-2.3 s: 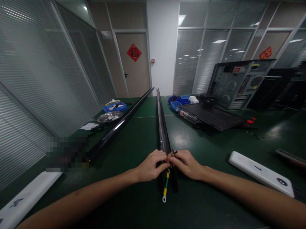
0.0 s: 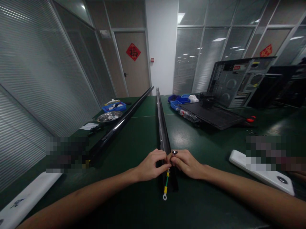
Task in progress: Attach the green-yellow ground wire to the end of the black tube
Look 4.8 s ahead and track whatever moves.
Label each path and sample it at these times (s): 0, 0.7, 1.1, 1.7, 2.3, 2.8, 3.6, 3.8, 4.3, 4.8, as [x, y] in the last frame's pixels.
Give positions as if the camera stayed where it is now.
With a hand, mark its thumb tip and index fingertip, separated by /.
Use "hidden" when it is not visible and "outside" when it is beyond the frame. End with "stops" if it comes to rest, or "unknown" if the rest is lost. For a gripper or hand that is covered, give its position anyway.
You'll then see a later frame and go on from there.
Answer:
right hand: [172, 159]/[170, 167] [177, 146]/[169, 140] [174, 155]/[166, 155] [172, 158]/[170, 162] [172, 159]/[170, 164] [180, 155]/[171, 149] [182, 155]/[171, 152] [182, 155]/[170, 152] [182, 157]/[171, 156] [180, 155]/[170, 151]

